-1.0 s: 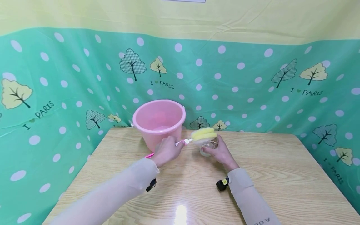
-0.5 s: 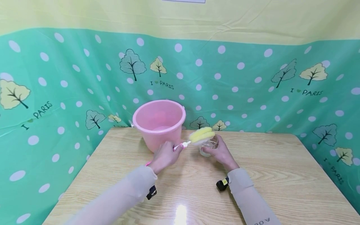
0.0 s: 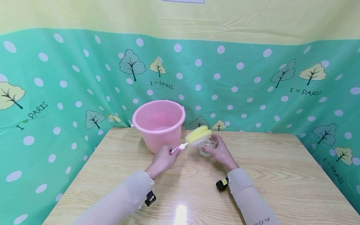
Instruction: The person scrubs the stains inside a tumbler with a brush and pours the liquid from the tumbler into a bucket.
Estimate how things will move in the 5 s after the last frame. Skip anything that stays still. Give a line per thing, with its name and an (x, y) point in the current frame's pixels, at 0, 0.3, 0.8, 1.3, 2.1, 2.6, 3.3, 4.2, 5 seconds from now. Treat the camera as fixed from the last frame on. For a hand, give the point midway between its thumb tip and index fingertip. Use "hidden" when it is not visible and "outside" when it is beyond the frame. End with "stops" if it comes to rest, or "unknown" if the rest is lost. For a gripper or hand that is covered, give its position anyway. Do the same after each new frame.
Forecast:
sponge bottle brush with pink handle: (178, 149) (176, 149) (172, 151) (171, 153) (172, 157) (173, 159) (174, 160) stops
left hand: (175, 154) (173, 155) (167, 157) (167, 161) (171, 163) (171, 165) stops

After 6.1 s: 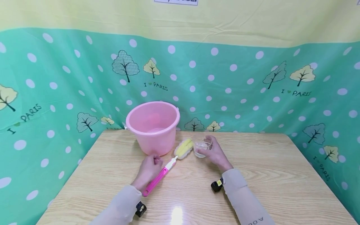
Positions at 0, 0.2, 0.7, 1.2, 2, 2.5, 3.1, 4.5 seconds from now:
left hand: (158, 162) (157, 159) (147, 151) (139, 147) (132, 136) (132, 134) (133, 132) (134, 131)

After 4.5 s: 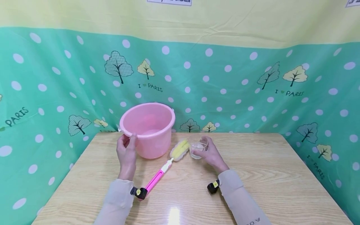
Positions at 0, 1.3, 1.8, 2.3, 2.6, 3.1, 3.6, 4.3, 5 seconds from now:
clear glass tumbler: (197, 149) (197, 149) (197, 149) (197, 148) (198, 146) (199, 142) (198, 139) (197, 131) (194, 125)
right hand: (195, 145) (196, 146) (196, 146) (196, 145) (196, 144) (196, 142) (196, 138) (196, 131) (192, 125)

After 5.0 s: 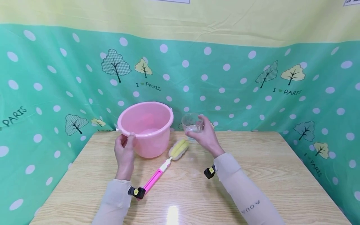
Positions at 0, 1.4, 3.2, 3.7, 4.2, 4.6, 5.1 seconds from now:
clear glass tumbler: (192, 124) (184, 115) (178, 110) (178, 109) (177, 109) stops
right hand: (191, 124) (182, 113) (174, 109) (173, 109) stops

